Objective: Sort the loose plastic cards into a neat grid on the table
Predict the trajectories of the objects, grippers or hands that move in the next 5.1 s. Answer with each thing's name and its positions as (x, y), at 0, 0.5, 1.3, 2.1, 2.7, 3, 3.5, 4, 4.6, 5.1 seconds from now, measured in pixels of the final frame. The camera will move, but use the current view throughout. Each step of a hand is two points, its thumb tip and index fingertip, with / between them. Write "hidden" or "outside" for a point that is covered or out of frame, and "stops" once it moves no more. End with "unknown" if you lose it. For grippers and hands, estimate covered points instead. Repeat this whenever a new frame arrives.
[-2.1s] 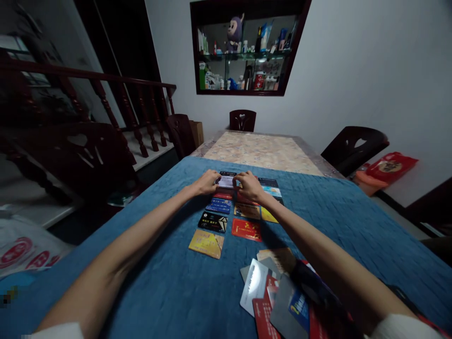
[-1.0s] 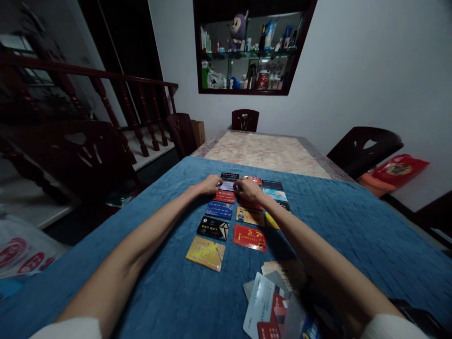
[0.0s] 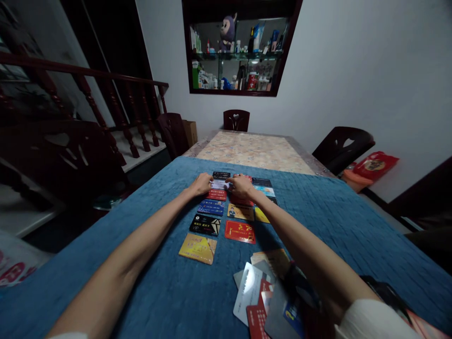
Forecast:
red card with gold stripe: hidden outside outside (310, 323) (300, 310) (302, 308) (304, 292) (301, 284) (298, 282) (297, 279)
left hand: (209, 184)/(213, 183) (215, 187)/(220, 187) (290, 270)/(290, 267) (310, 324)/(298, 305) (302, 338)/(294, 314) (297, 330)/(292, 320) (294, 300)/(294, 303) (279, 286)/(300, 279) (274, 283)/(296, 269) (268, 282)/(292, 265)
right hand: (229, 188)/(226, 183) (246, 194)/(241, 191) (302, 247)/(296, 248) (312, 294)/(297, 285) (314, 327)/(297, 292) (317, 326)/(302, 299) (321, 294)/(305, 286) (322, 286)/(302, 271) (316, 290)/(301, 273) (316, 288)/(303, 269)

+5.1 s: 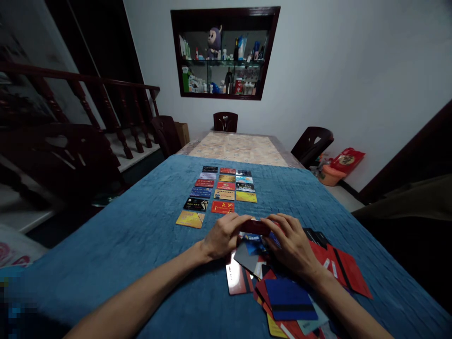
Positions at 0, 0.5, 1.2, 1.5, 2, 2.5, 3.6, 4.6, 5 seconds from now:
red card with gold stripe: (256, 227) (257, 224) (252, 211) (243, 195) (233, 176) (228, 167) stops
left hand: (238, 232)/(253, 219) (240, 227)/(253, 214) (241, 215)/(249, 203) (233, 199)/(239, 187) (224, 181)/(229, 171) (221, 173)/(224, 169) (222, 173)/(223, 173) (221, 173)/(226, 170) (226, 177)/(231, 173)
right hand: (268, 232)/(259, 219) (271, 230)/(263, 214) (263, 219)/(258, 203) (252, 202)/(247, 187) (240, 183)/(238, 174) (235, 175)/(235, 170) (233, 175)/(233, 172) (235, 174)/(234, 171) (240, 173)/(239, 174)

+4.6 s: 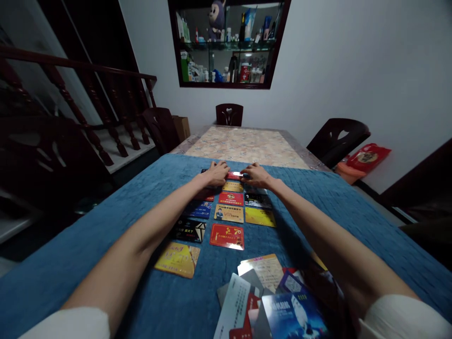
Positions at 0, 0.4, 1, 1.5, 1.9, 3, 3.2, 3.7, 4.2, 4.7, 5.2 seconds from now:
blue card with white picture: (293, 316) (293, 316) (293, 316) (293, 316) (288, 313) (290, 312) (287, 313) (284, 311) (278, 302) (275, 299) (277, 293)
left hand: (223, 179)/(230, 174) (231, 187)/(237, 180) (245, 235)/(252, 229) (278, 325)/(276, 302) outside/(275, 305) outside/(278, 306) outside/(280, 308) (269, 317)/(282, 303) (261, 300)/(274, 291) (259, 299)/(273, 289) (261, 316)/(277, 282)
right hand: (242, 180)/(240, 175) (249, 181)/(248, 181) (270, 222)/(269, 225) (300, 285)/(292, 280) (317, 335)/(297, 289) outside/(300, 300) (310, 335)/(300, 298) (308, 318)/(298, 299) (300, 334)/(288, 292) (301, 322)/(290, 291) (304, 320)/(295, 283)

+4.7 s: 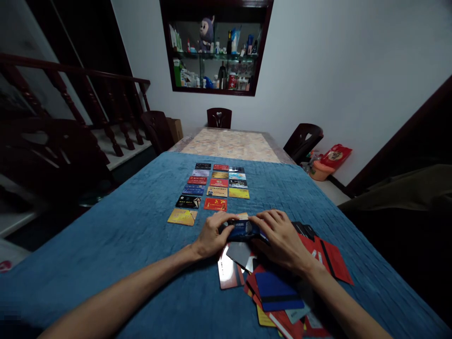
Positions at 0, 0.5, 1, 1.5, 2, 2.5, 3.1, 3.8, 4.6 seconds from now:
blue card with white picture: (242, 229) (244, 225) (252, 221) (262, 197) (260, 172) (255, 167) (255, 167) (258, 168) (259, 170)
left hand: (232, 226)/(240, 221) (234, 236)/(242, 215) (240, 232)/(246, 212) (251, 209)/(255, 194) (252, 180)/(253, 174) (249, 173)/(249, 170) (246, 172)/(247, 171) (247, 172)/(249, 173) (256, 180)/(260, 177)
right hand: (253, 234)/(248, 219) (255, 233)/(251, 215) (261, 230)/(255, 212) (271, 207)/(264, 193) (267, 180)/(262, 172) (262, 174)/(257, 168) (259, 173)/(255, 169) (258, 173)/(255, 170) (270, 179)/(266, 177)

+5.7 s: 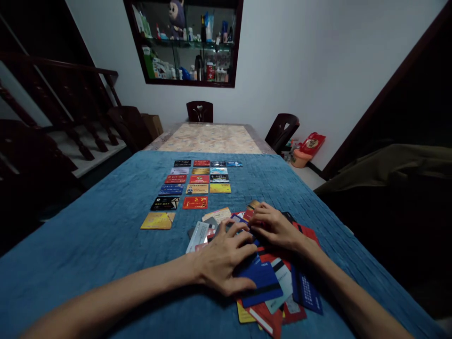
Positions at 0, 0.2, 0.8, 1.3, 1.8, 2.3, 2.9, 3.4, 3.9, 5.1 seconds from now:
dark blue card with magnetic stripe: (260, 281) (258, 276) (249, 248) (249, 245) (248, 237) (243, 226) (240, 221) (237, 219) (237, 216) (180, 188)
left hand: (255, 289)/(259, 254) (254, 288)/(258, 254) (248, 263)/(249, 244) (245, 265)/(245, 250) (238, 235)/(236, 238) (231, 222)/(234, 226) (227, 221)/(235, 218) (223, 217)/(232, 214) (221, 216)/(230, 208) (169, 194)/(178, 180)
right hand: (250, 225)/(249, 230) (250, 231)/(248, 234) (253, 238)/(249, 235) (252, 241)/(248, 235) (258, 226)/(250, 232) (256, 226)/(247, 222) (252, 223)/(244, 214) (250, 222)/(243, 212) (250, 221)/(243, 208) (189, 195)/(189, 180)

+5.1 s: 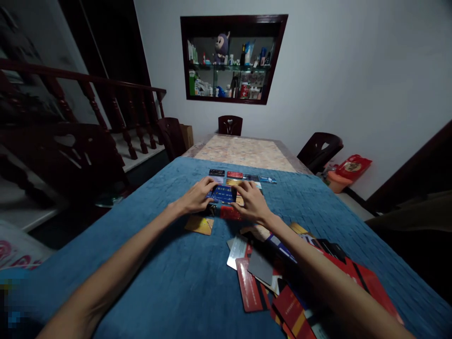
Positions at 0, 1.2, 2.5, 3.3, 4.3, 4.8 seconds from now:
dark blue card with magnetic stripe: (222, 194) (208, 196) stops
gray card: (261, 266) (261, 266) (261, 266) (261, 266) (261, 258) (258, 254)
left hand: (212, 199)/(221, 187) (200, 200)/(207, 194) (202, 195)/(207, 191) (239, 230)/(239, 227) (267, 285)/(259, 260) (256, 265)/(255, 259)
right hand: (231, 202)/(230, 188) (215, 203)/(217, 196) (232, 204)/(229, 202) (265, 235)/(255, 236) (277, 262)/(258, 245) (269, 254)/(259, 245)

